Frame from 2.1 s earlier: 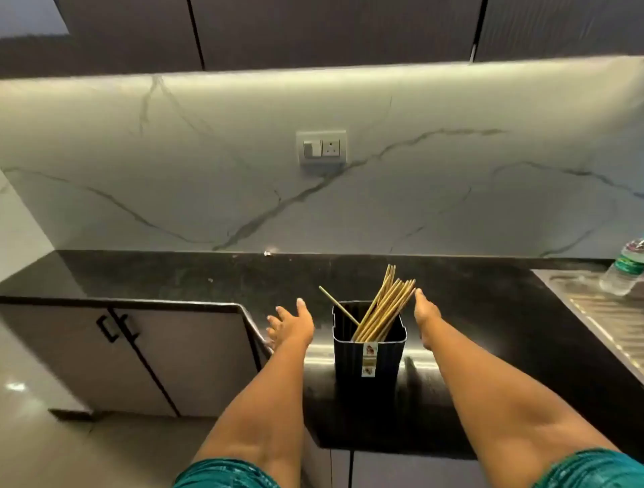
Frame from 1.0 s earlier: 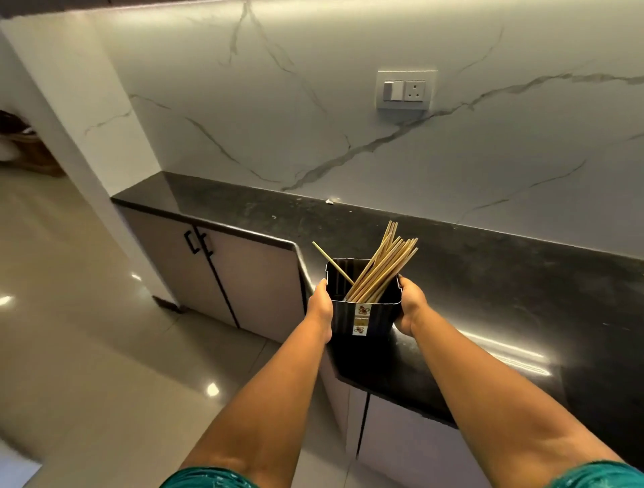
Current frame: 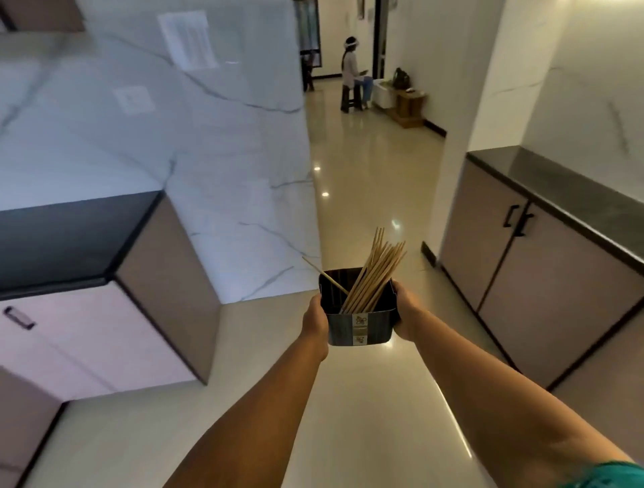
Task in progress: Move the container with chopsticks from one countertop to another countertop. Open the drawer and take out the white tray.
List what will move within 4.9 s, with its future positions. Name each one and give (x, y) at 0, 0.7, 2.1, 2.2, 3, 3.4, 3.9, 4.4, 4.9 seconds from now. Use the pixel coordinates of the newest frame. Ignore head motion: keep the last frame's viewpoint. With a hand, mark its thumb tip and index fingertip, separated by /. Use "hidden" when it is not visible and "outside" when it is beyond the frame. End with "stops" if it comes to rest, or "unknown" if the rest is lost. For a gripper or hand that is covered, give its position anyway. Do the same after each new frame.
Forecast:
dark ribbed chopstick container: (359, 310) outside hidden hidden hidden hidden hidden hidden hidden
left hand: (309, 299)/(320, 304) outside unknown
right hand: (377, 283)/(358, 293) outside unknown

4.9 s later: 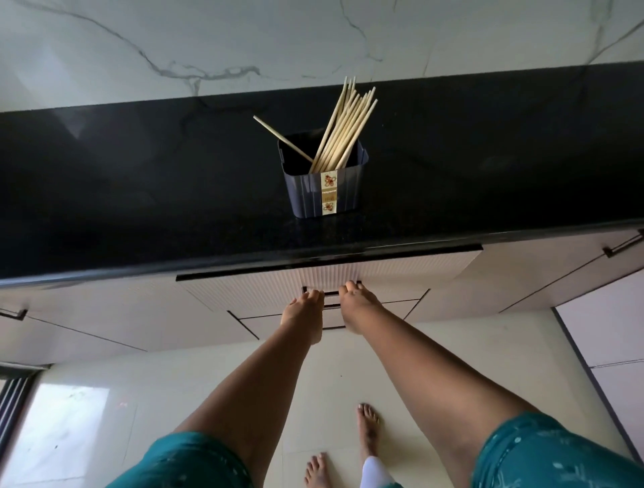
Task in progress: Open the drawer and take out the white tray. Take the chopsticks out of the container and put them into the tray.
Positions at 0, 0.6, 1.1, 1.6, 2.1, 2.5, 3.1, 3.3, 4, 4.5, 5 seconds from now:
drawer with black handle: (331, 281) (340, 327) (347, 388) (350, 393) (343, 389) stops
white slotted tray: hidden (353, 460) (353, 460) (353, 460) (353, 460) (344, 384) (343, 364) (343, 366) (351, 355) stops
left hand: (315, 328)/(321, 287) (327, 462)/(334, 395) outside outside (304, 443)/(307, 432) (281, 402)/(269, 388) (276, 394)/(285, 378) (275, 393)/(284, 379) (305, 254)/(280, 217) (343, 159)/(332, 134) (361, 149)/(350, 133)
right hand: (357, 310)/(345, 286) (374, 435)/(360, 391) outside outside (378, 442)/(382, 449) (412, 396)/(419, 391) (415, 367)/(412, 366) (413, 370)/(414, 370) (357, 241)/(367, 228) (352, 116)/(376, 130) (360, 114)/(365, 125)

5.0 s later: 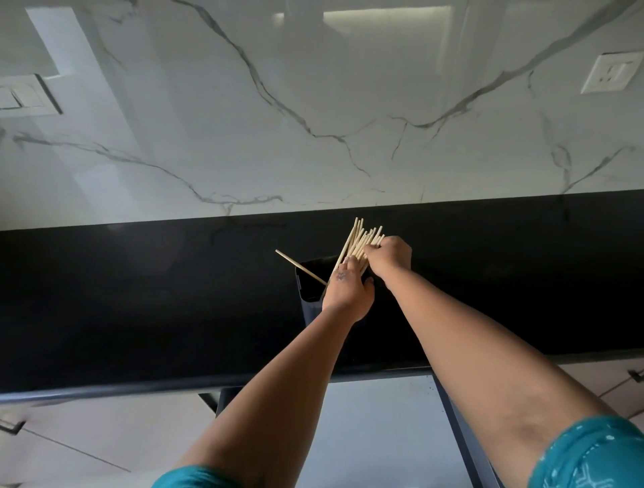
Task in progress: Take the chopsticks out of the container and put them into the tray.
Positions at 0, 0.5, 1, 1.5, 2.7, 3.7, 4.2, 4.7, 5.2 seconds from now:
bunch of wooden chopsticks: (362, 254) (346, 219) (313, 314) (316, 444) outside outside outside outside outside
left hand: (368, 279)/(359, 263) (359, 223)/(348, 222) (315, 298)/(325, 295) (326, 440)/(339, 433) outside outside outside outside/(331, 465) (342, 314)/(331, 286)
right hand: (367, 246)/(372, 255) (335, 206)/(345, 219) (398, 320)/(385, 325) (385, 463)/(376, 471) outside outside outside (381, 481)/(385, 466) (367, 289)/(374, 296)

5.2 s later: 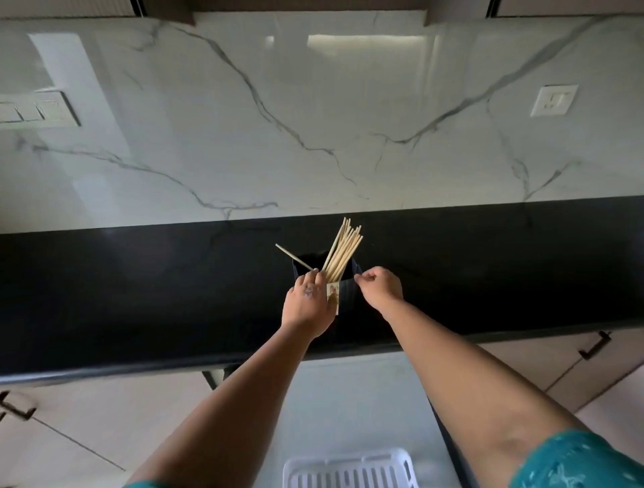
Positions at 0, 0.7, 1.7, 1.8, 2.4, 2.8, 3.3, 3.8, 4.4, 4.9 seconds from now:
white slotted tray: (349, 473) (349, 473) (349, 473) (349, 473) (349, 473) (349, 473) (349, 473) (347, 487) stops
bunch of wooden chopsticks: hidden (345, 249) (309, 236) (296, 229) (317, 364) (370, 481) (353, 479) (351, 483) (350, 483) (348, 478)
left hand: (334, 293)/(324, 272) (344, 265)/(328, 240) (308, 217)/(311, 215) (292, 208)/(295, 207) (306, 354)/(314, 344) (269, 472)/(273, 463) (284, 480)/outside (285, 480)/outside (290, 479)/outside outside
right hand: (354, 275)/(361, 281) (351, 237)/(356, 246) (349, 233)/(346, 219) (334, 248)/(335, 222) (348, 383)/(350, 374) outside/(389, 463) (386, 481)/(368, 462) (383, 469)/(372, 457) (403, 464)/(410, 478) outside/(399, 478)

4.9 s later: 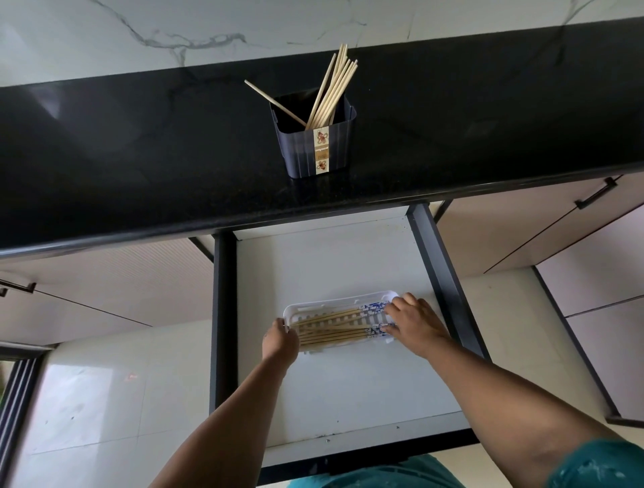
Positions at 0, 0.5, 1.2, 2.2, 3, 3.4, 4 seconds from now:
left hand: (286, 332)/(290, 332) (285, 336)/(291, 337) (340, 349)/(323, 331) (337, 343)/(321, 313) (326, 124)/(322, 111) (327, 97)/(327, 93) (326, 101)/(326, 94)
right hand: (386, 326)/(388, 313) (391, 322)/(379, 316) (368, 321)/(368, 327) (348, 341)/(358, 312) (351, 105)/(355, 112) (345, 89)/(334, 90) (353, 94)/(335, 80)

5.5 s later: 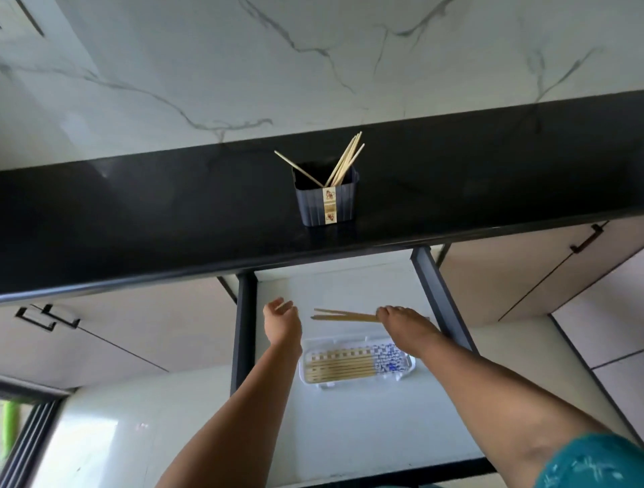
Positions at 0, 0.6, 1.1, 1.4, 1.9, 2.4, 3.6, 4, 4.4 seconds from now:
bunch of wooden chopsticks: (366, 317) (351, 353) stops
left hand: (291, 311)/(285, 301) (346, 373)/(328, 346) (348, 380)/(330, 347) (345, 377)/(340, 355) (342, 380)/(341, 362) (322, 379)/(322, 365) (338, 326)/(326, 317) (316, 240)/(305, 228) (338, 176)/(314, 145)
right hand: (399, 323)/(381, 314) (370, 349)/(362, 340) (364, 361)/(371, 354) (362, 363)/(369, 343) (360, 380)/(373, 360) (361, 383)/(373, 369) (337, 318)/(347, 309) (334, 211)/(343, 203) (350, 158)/(368, 159)

